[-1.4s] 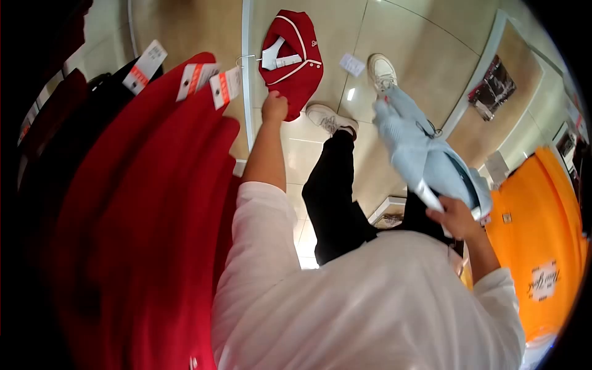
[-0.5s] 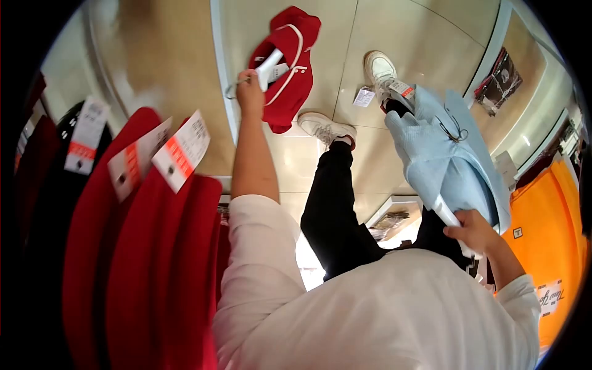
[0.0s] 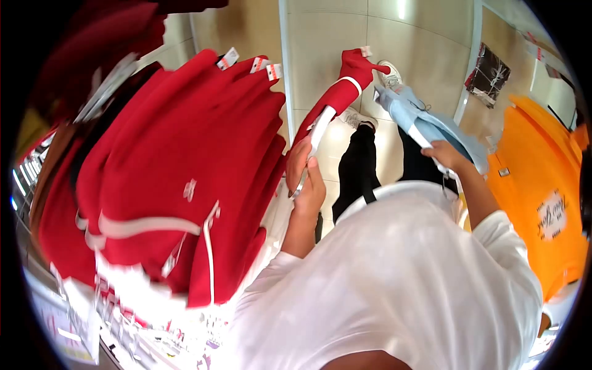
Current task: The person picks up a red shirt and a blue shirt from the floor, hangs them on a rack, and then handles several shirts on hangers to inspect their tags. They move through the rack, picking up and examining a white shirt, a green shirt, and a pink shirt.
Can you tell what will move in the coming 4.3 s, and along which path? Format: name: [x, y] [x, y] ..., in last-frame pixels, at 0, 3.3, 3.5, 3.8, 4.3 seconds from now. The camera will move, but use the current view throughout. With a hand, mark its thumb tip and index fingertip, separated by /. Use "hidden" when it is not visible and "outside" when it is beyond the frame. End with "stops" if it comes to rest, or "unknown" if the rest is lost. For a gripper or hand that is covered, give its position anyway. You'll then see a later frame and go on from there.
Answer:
red shirt with white piping: [335, 100] [216, 306] [223, 275] [239, 264] [231, 269]
light blue shirt with bow: [427, 128] hidden [470, 112] [476, 102] [473, 97]
left hand: [314, 155]/[310, 143] [146, 328]/[137, 317] [144, 321]/[135, 309] [147, 330]/[136, 312] [150, 332]/[139, 315]

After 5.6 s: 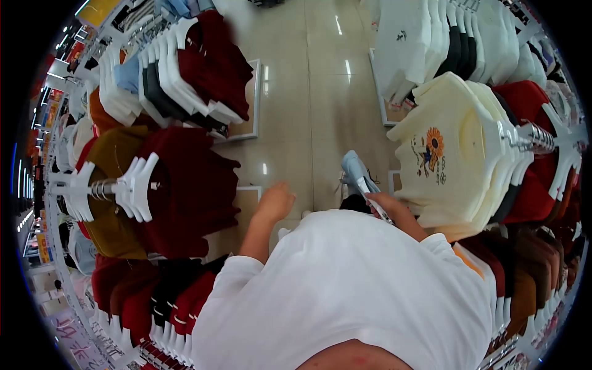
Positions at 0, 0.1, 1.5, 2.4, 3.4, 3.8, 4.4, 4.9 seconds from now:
light blue shirt with bow: [357, 176] [356, 164] [320, 30] outside outside outside outside outside
left hand: [293, 197]/[287, 188] [304, 189]/[298, 181] [258, 63]/[264, 55] outside outside outside outside outside
right hand: [366, 196]/[369, 206] [365, 182]/[369, 192] [325, 14]/[322, 22] outside outside outside outside outside

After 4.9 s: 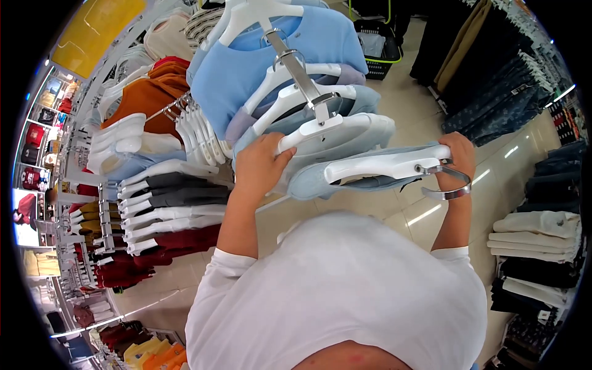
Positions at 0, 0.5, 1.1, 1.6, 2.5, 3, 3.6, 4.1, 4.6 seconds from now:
light blue shirt with bow: [365, 173] [376, 183] [312, 158] stops
white ruffled shirt: [338, 141] [290, 194] [279, 264] [270, 272] [265, 307] [265, 295] [237, 282] [216, 261] [202, 260]
left hand: [292, 150]/[282, 141] [266, 212]/[258, 205] [262, 280]/[255, 277] [250, 292]/[246, 287] [249, 327]/[247, 324] [246, 321]/[244, 319] [210, 300]/[207, 298] [178, 283]/[176, 279] [160, 283]/[158, 278]
right hand: [438, 157]/[443, 143] [446, 155]/[448, 142] [360, 119]/[365, 109] [352, 117]/[357, 94] [155, 262]/[144, 247] [150, 256]/[144, 241] [145, 259]/[149, 250] [141, 260]/[145, 251] [138, 265]/[142, 253]

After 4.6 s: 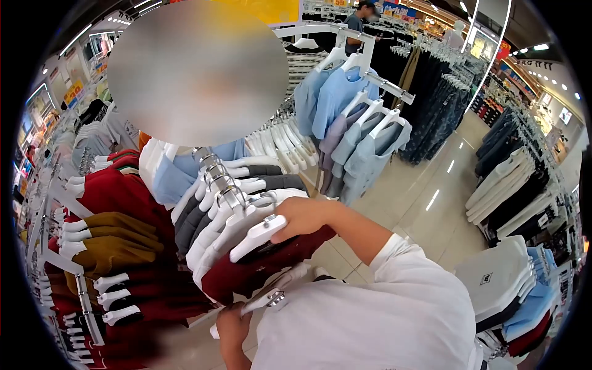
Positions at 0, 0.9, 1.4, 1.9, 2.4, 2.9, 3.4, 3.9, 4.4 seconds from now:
white ruffled shirt: [273, 291] [280, 263] [275, 240] [274, 242] [268, 245] [272, 240] [273, 239] [276, 240] [268, 250]
maroon short-sleeved shirt: [264, 259] [370, 254] [361, 257] [357, 261] [358, 264] [357, 266] [355, 266] [351, 264] [342, 262]
left hand: [250, 314]/[246, 309] [241, 280]/[232, 270] [243, 254]/[233, 246] [241, 255]/[229, 255] [236, 256]/[225, 245] [228, 255]/[219, 226] [225, 257]/[223, 228] [229, 267]/[214, 248] [221, 278]/[215, 260]
right hand: [278, 241]/[274, 230] [371, 241]/[369, 235] [378, 253]/[378, 248] [378, 271]/[379, 269] [378, 272]/[383, 269] [375, 271]/[378, 266] [376, 273]/[379, 269] [373, 274]/[377, 271] [366, 275]/[371, 269]

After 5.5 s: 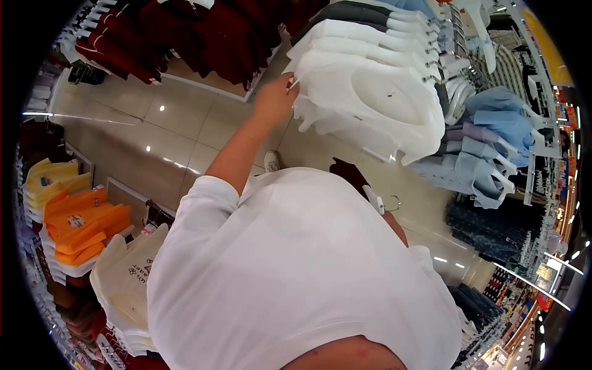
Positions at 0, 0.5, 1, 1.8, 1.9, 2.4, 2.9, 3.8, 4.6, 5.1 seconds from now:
maroon short-sleeved shirt: [353, 179] [353, 197] [351, 204] [332, 196] [324, 192] [287, 182] [260, 159] [179, 67] [153, 30] [156, 25]
left hand: [298, 87]/[293, 73] [293, 111]/[287, 112] [261, 187]/[256, 189] [226, 186]/[225, 185] [216, 189]/[216, 188] [193, 198]/[193, 200] [192, 192]/[193, 193] [148, 75]/[152, 74] [148, 24]/[142, 18] [153, 19]/[145, 16]
right hand: [370, 215]/[373, 215] [369, 226]/[372, 223] [363, 232]/[366, 229] [343, 216]/[351, 212] [338, 213]/[346, 208] [300, 199]/[311, 192] [275, 164]/[286, 158] [195, 52]/[206, 52] [153, 17]/[164, 15] [163, 15]/[171, 9]

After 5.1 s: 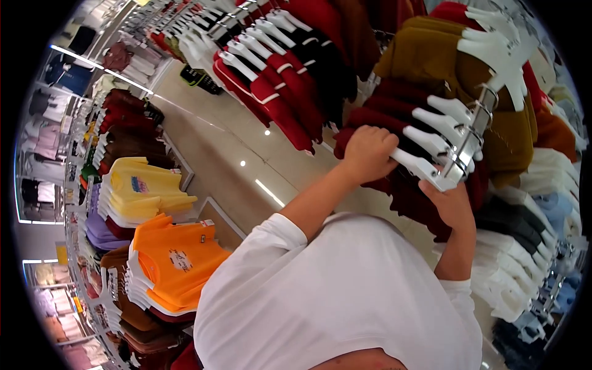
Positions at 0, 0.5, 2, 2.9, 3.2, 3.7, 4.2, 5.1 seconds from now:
right hand: [424, 184]/[426, 171] [424, 184]/[428, 169] [435, 183]/[458, 153] [434, 183]/[459, 151] unknown

